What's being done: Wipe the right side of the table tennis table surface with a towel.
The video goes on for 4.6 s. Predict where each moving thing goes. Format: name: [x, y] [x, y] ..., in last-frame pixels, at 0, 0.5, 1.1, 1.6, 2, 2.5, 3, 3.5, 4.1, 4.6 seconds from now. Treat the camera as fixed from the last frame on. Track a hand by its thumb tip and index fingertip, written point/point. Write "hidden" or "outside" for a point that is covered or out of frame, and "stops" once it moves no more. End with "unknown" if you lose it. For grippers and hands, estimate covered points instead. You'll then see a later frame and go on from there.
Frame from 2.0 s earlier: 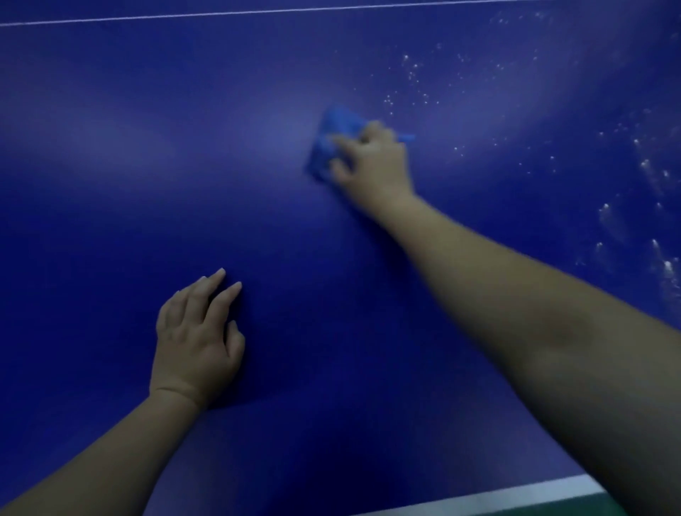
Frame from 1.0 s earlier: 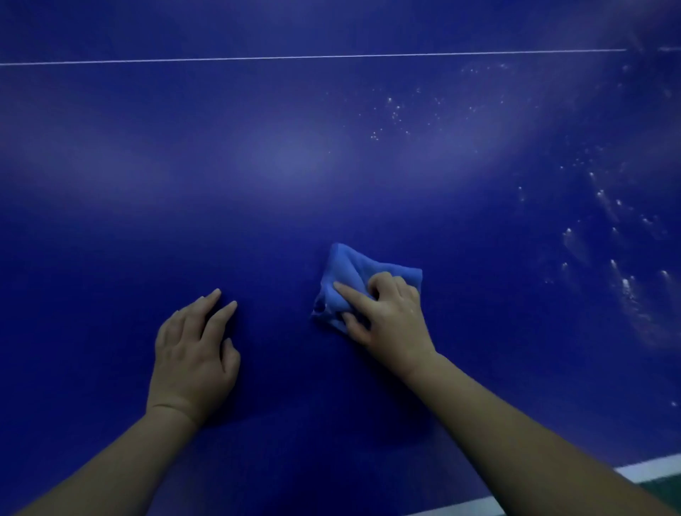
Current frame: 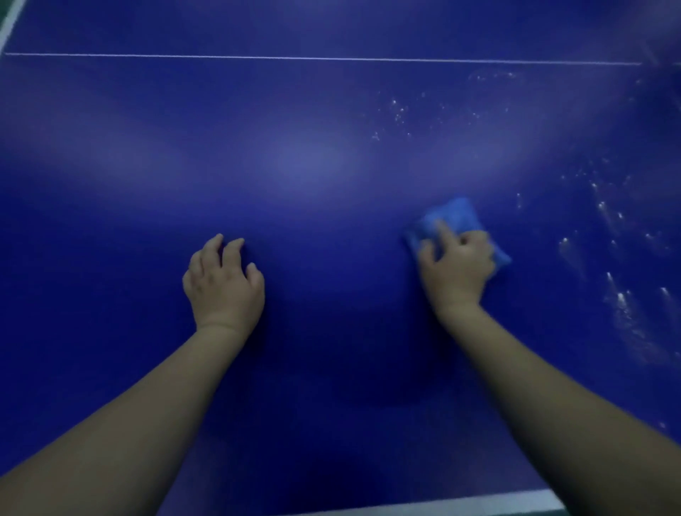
blue towel: [455, 237] [451, 122] [383, 90] [329, 108] [497, 136] [567, 194] [564, 219] [567, 230] [591, 190] [512, 153]
left hand: [251, 269]/[237, 244] [257, 266]/[240, 243] [258, 266]/[238, 245] [260, 266]/[239, 247] [260, 268]/[242, 247] [258, 270]/[240, 244] [283, 266]/[265, 242] [414, 265]/[396, 242] [410, 263]/[393, 241] [417, 263]/[394, 242]
right hand: [415, 243]/[423, 227] [436, 123]/[443, 115] [373, 97]/[376, 92] [336, 113]/[333, 108] [470, 136]/[477, 136] [549, 187]/[560, 186] [558, 230]/[566, 221] [558, 248]/[560, 234] [582, 202]/[581, 190] [521, 162]/[518, 153]

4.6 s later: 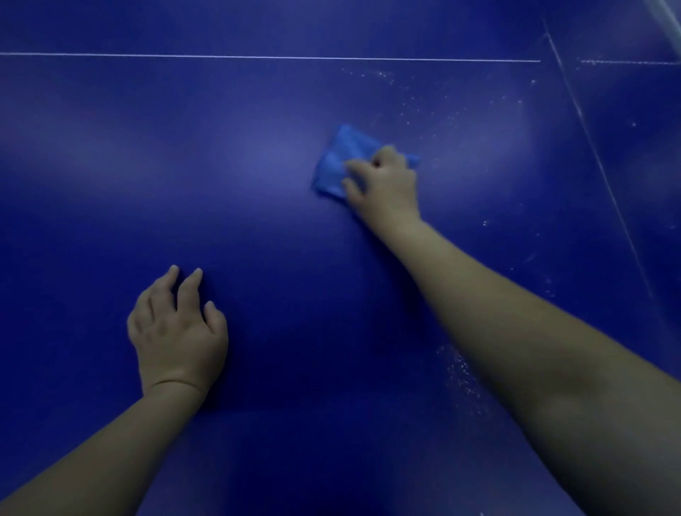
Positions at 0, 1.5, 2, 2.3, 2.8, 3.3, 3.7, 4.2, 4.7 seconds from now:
blue towel: [356, 165] [342, 274] [375, 217] [459, 174] [352, 61] [351, 79] [401, 137] [513, 107] [500, 63]
left hand: [206, 303]/[189, 275] [207, 305]/[192, 276] [256, 236]/[242, 208] [263, 220]/[250, 190] [261, 218]/[247, 193] stops
right hand: [364, 176]/[367, 165] [336, 302]/[337, 282] [363, 230]/[368, 213] [439, 181]/[452, 173] [362, 74]/[365, 70] [349, 90]/[349, 83] [387, 154]/[395, 144] [490, 117]/[498, 117] [481, 66]/[494, 54]

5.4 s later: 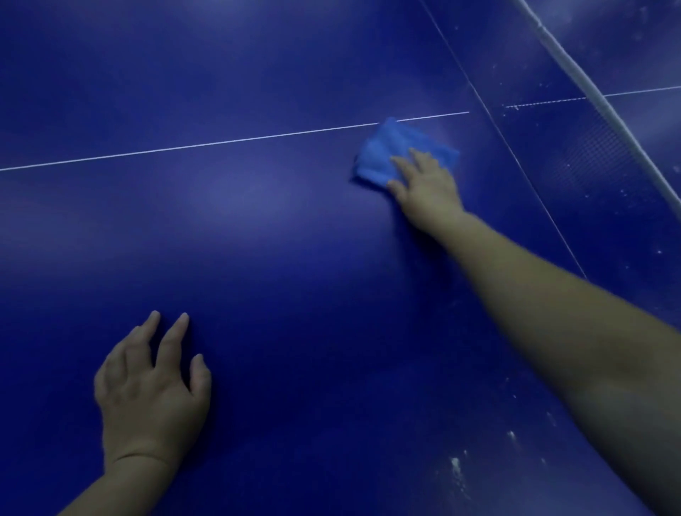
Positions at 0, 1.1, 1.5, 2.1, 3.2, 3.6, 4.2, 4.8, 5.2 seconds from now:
blue towel: [402, 157] [475, 329] [394, 348] [542, 297] [488, 333] [500, 476] outside outside outside
left hand: [197, 357]/[176, 322] [197, 357]/[175, 321] [197, 355]/[175, 319] [196, 353]/[173, 319] [194, 354]/[175, 320] [196, 375]/[178, 341] outside stops
right hand: [400, 182]/[409, 160] [460, 334]/[473, 325] [384, 371]/[393, 357] [536, 305]/[541, 298] [465, 350]/[471, 336] [503, 483]/[507, 467] outside/[510, 510] outside outside

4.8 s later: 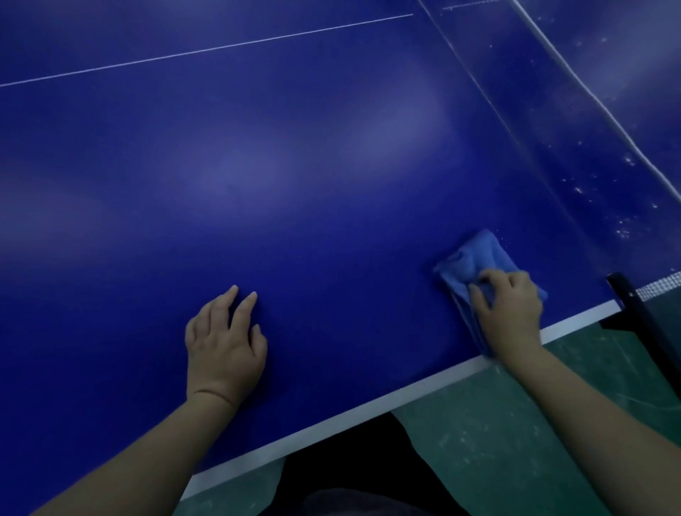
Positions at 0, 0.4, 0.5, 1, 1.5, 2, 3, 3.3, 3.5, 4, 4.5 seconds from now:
blue towel: [486, 280] [397, 349] [471, 328] [456, 322] [403, 283] [477, 166] [339, 256] [463, 218] [371, 255] [530, 285] [428, 273]
right hand: [467, 284]/[476, 279] [407, 365]/[412, 357] [466, 338]/[471, 333] [464, 322]/[469, 316] [398, 299]/[404, 288] [444, 175]/[454, 161] [339, 287]/[328, 271] [444, 219]/[447, 201] [354, 268]/[351, 248] [506, 279]/[517, 266] [413, 281]/[413, 262]

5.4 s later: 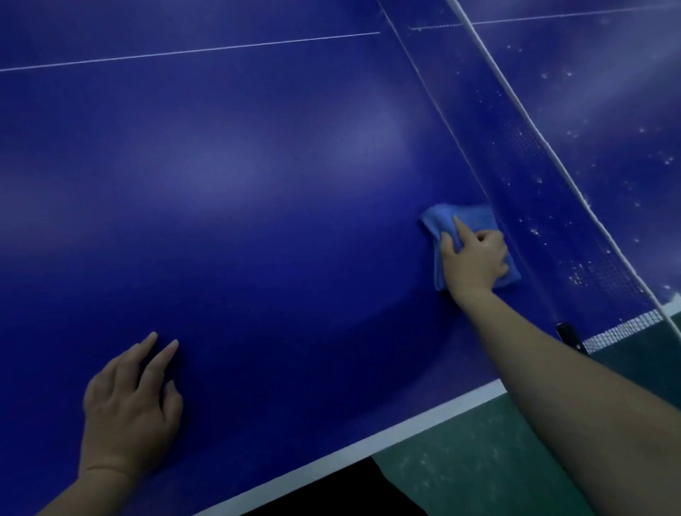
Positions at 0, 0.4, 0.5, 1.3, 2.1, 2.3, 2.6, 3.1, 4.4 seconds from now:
blue towel: [468, 245] [298, 312] [332, 256] [260, 123] [293, 325] [318, 244] [166, 299] [375, 359] [344, 414]
left hand: [171, 385]/[166, 348] [168, 382]/[165, 348] [169, 383]/[165, 349] [166, 383]/[169, 346] [146, 387]/[151, 370] [99, 411]/[97, 391] outside outside [200, 477]/[187, 447]
right hand: [437, 231]/[446, 215] [296, 325]/[286, 304] [320, 274]/[313, 255] [238, 121]/[246, 109] [290, 354]/[274, 339] [295, 246]/[297, 225] [138, 335]/[132, 308] [350, 352]/[360, 329] [341, 438]/[337, 404]

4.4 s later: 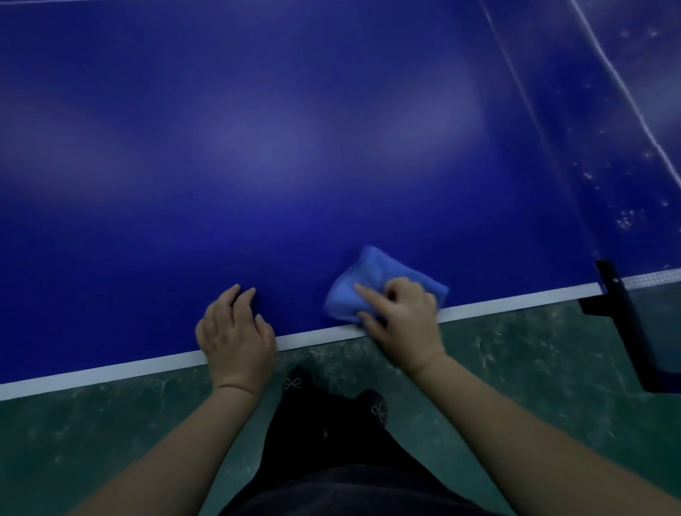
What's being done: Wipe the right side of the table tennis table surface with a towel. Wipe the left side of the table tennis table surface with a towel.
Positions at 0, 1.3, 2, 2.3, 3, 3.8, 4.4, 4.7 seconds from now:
blue towel: [381, 290] outside outside outside outside [678, 155] [591, 118] [642, 151]
left hand: [259, 319]/[250, 296] [466, 386]/[475, 375] outside outside outside [653, 252]/[614, 237] [618, 260]/[581, 247] [619, 267]/[586, 251]
right hand: [376, 308]/[375, 283] outside/[656, 515] outside outside outside outside/[665, 140] [576, 138]/[560, 126] [629, 163]/[612, 153]

